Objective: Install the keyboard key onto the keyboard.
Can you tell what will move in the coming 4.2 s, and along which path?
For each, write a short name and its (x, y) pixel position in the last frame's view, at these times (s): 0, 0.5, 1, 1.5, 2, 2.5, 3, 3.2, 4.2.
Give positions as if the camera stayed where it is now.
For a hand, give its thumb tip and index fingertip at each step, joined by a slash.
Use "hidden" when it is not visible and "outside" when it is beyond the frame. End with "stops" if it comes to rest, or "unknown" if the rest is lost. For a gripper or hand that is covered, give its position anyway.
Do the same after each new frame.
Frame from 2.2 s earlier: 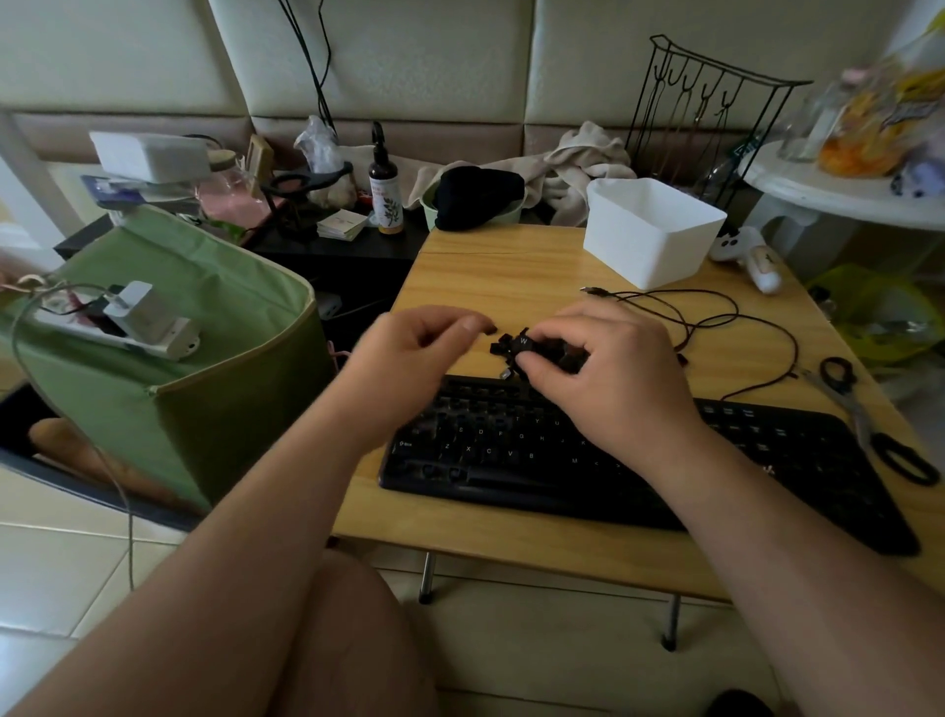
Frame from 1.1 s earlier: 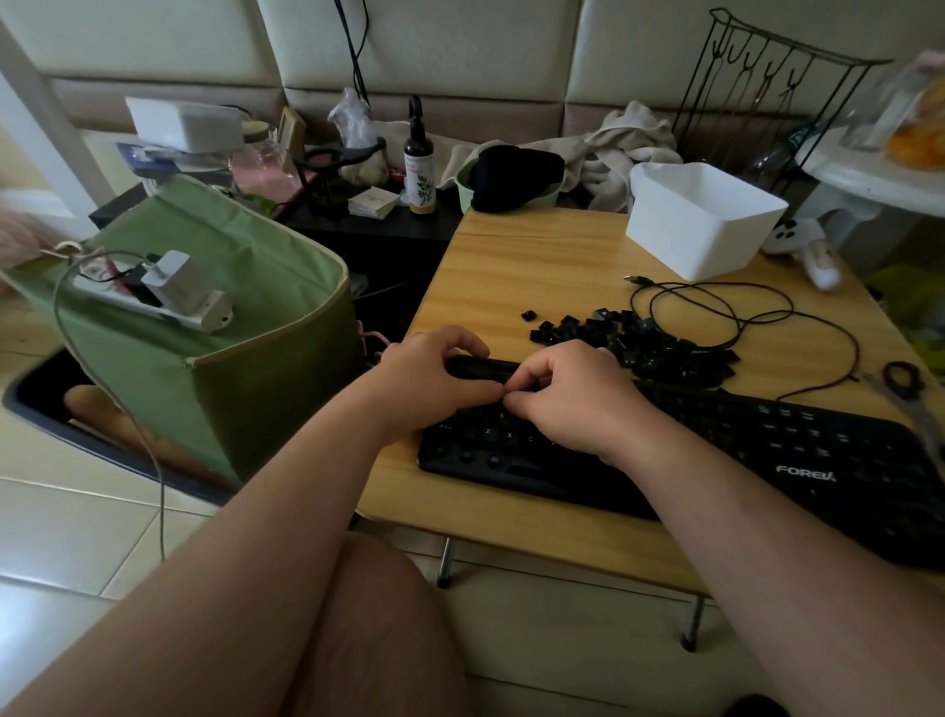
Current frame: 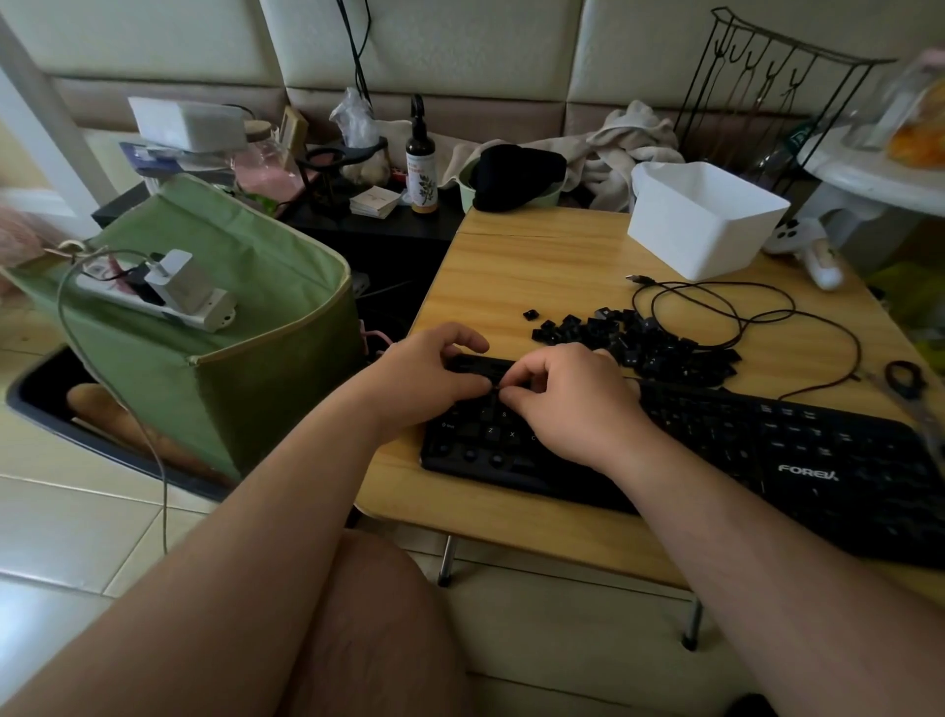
right hand: (499, 379)/(500, 387) (510, 383)/(503, 392) (509, 388)/(492, 385) (506, 389)/(493, 389) (493, 395)/(492, 393) (499, 404)/(504, 398) (499, 395)/(516, 393) (522, 371)/(521, 374) (495, 396)/(503, 403)

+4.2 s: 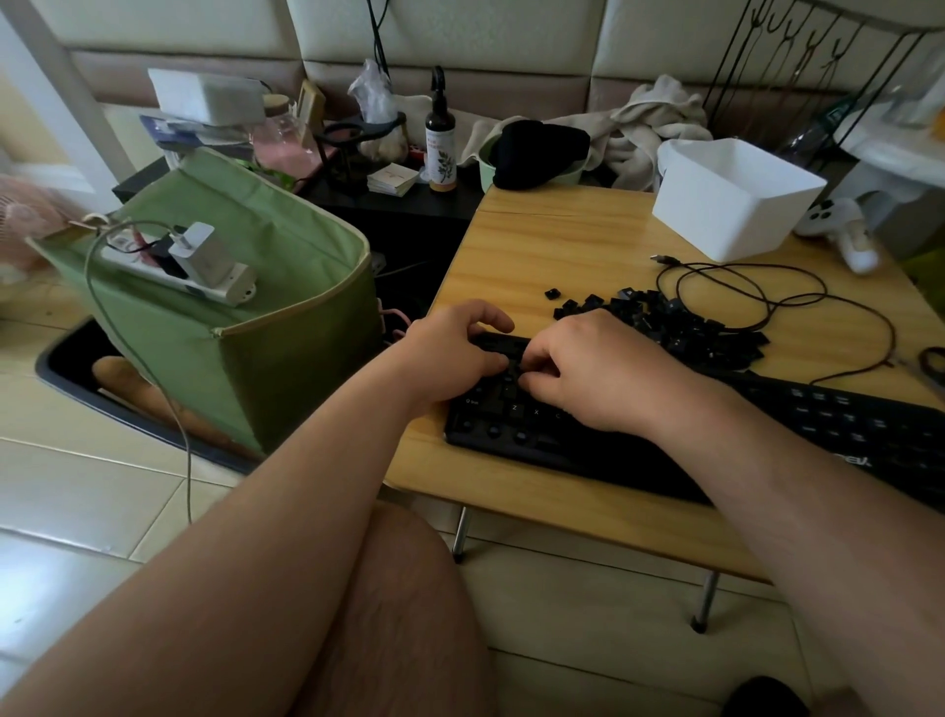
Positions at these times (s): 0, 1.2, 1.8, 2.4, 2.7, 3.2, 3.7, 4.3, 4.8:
left hand: (508, 358)/(513, 323) (468, 348)/(504, 327) stops
right hand: (517, 373)/(525, 380) (531, 365)/(521, 360) (528, 374)/(529, 369) (522, 381)/(527, 378) (523, 382)/(528, 372) (521, 386)/(524, 381) (536, 374)/(525, 374) (538, 370)/(536, 374) (530, 369)/(527, 373)

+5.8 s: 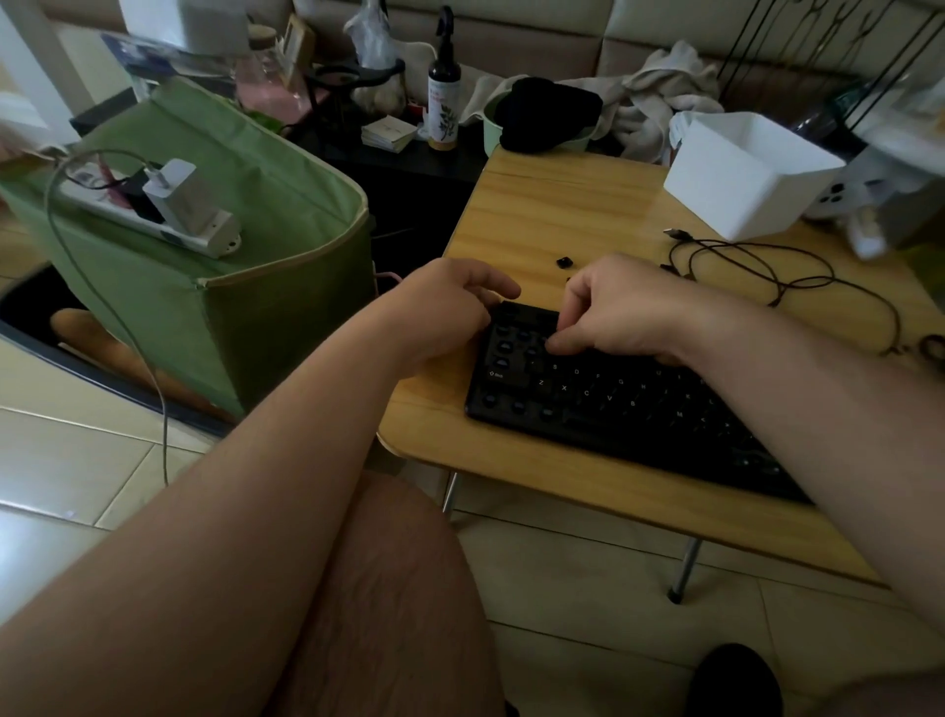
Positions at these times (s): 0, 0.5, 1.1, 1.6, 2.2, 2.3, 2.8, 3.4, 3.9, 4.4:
black keycap: (564, 262) (564, 262) (633, 267) (632, 289) (552, 310) (543, 317) (542, 321) hidden hidden hidden
black keycap: hidden hidden hidden hidden hidden hidden hidden hidden (577, 281) (660, 273)
left hand: (483, 319)/(521, 291) (558, 263)/(577, 240) (631, 260)/(662, 272) (628, 285)/(649, 300) (511, 281)/(513, 280) (532, 299)/(526, 294) (545, 304)/(533, 303) (563, 281)/(557, 283) (574, 281)/(568, 276) (643, 266)/(659, 271)
right hand: (542, 345)/(558, 339) (606, 306)/(625, 313) (655, 280)/(676, 222) (657, 289)/(659, 267) (553, 308)/(556, 302) (545, 317)/(549, 312) (542, 327)/(548, 322) (659, 294)/(651, 292) (670, 306)/(664, 306) (652, 291)/(654, 255)

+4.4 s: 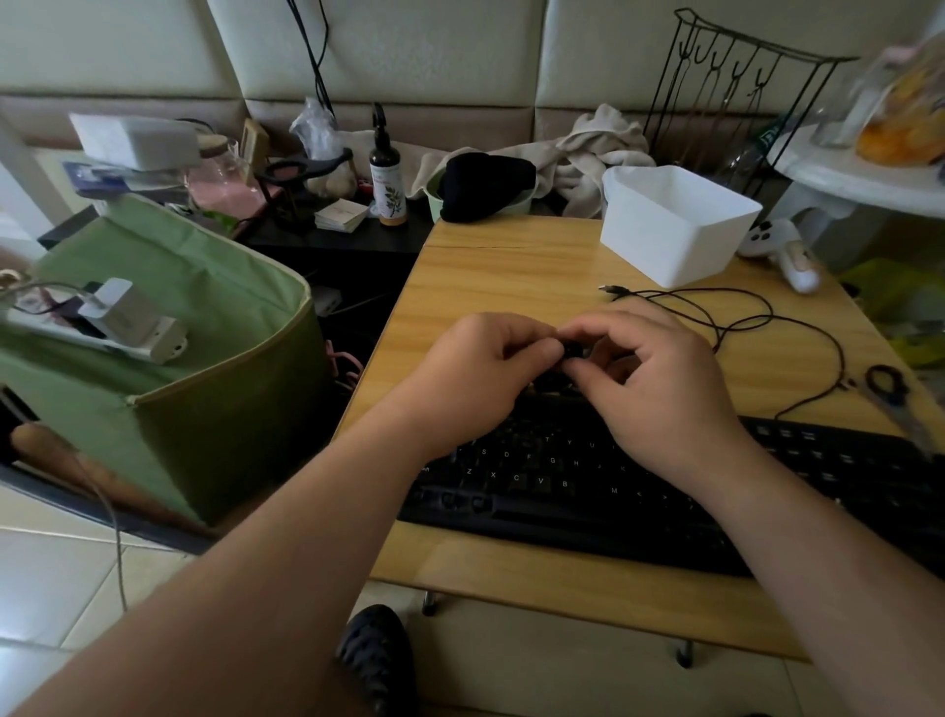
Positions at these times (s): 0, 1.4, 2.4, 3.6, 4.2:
black keycap: (570, 349) (546, 339) (449, 401) hidden hidden
left hand: (552, 344)/(571, 346) (535, 327)/(543, 356) (437, 390)/(441, 379) (466, 358)/(461, 359) (523, 371)/(512, 390)
right hand: (567, 367)/(559, 334) (540, 353)/(547, 331) (450, 412)/(449, 409) (563, 352)/(560, 359) (587, 379)/(584, 388)

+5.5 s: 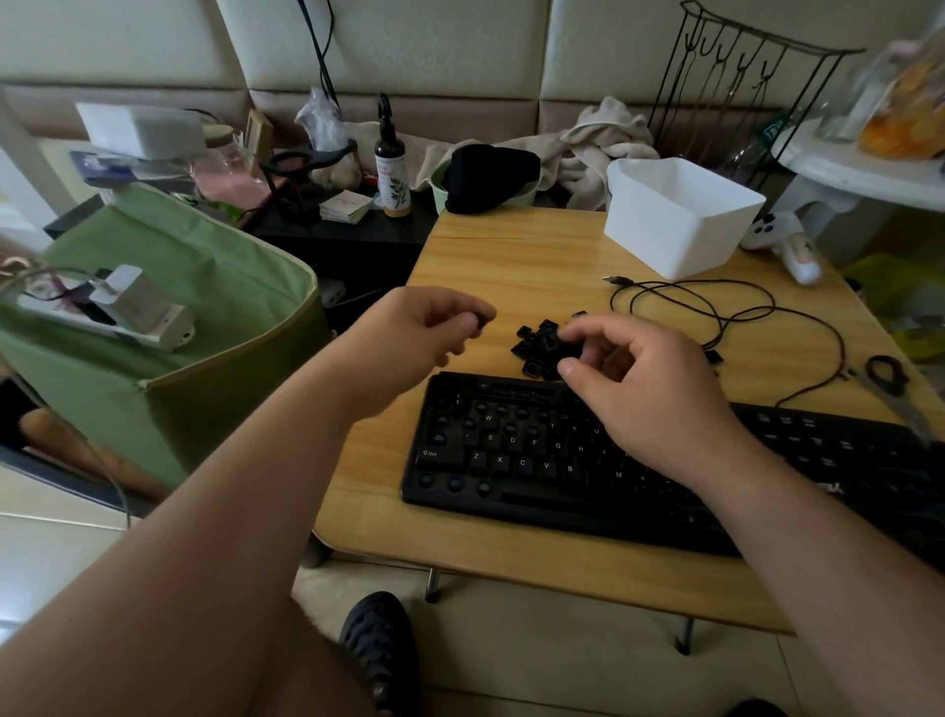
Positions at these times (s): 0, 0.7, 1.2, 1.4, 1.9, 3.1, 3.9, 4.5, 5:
black keycap: (481, 319) (551, 326) (525, 315) (495, 313) (439, 377) hidden hidden hidden hidden
left hand: (466, 321)/(491, 315) (536, 343)/(561, 330) (533, 343)/(525, 313) (507, 336)/(499, 307) (417, 360)/(428, 358) (438, 374)/(437, 377) (541, 356)/(536, 347) (559, 316)/(571, 314) (562, 325)/(580, 325)
right hand: (563, 361)/(556, 337) (556, 342)/(555, 312) (533, 320)/(530, 318) (498, 318)/(496, 314) (438, 374)/(445, 380) (455, 370)/(463, 354) (604, 364)/(579, 341) (579, 343)/(582, 299) (583, 352)/(589, 315)

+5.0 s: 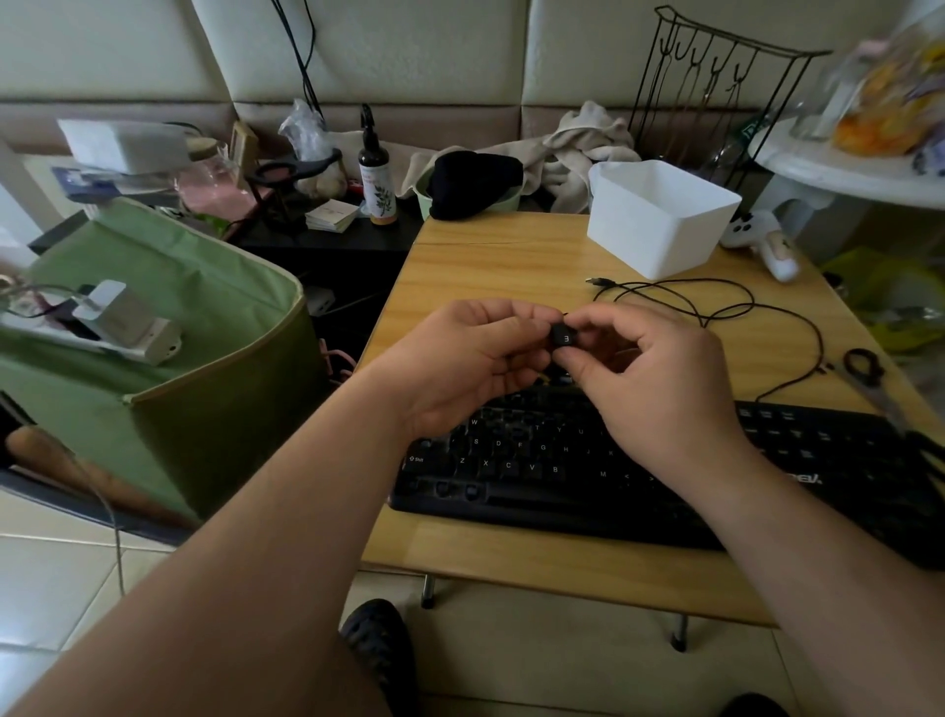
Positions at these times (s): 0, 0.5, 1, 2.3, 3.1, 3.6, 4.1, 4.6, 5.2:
black keycap: (563, 336) (561, 330) (545, 329) (490, 417) (485, 415) (481, 417) stops
left hand: (540, 329)/(558, 328) (545, 337)/(548, 321) (537, 335)/(533, 309) (487, 403)/(482, 367) (484, 414)/(482, 364) (477, 419)/(482, 364) stops
right hand: (561, 355)/(565, 318) (559, 348)/(568, 316) (543, 346)/(546, 306) (487, 425)/(485, 419) (478, 408)/(493, 420) (478, 412)/(491, 422) (487, 405)/(496, 414) (478, 426)/(490, 425) (482, 435)/(489, 423)

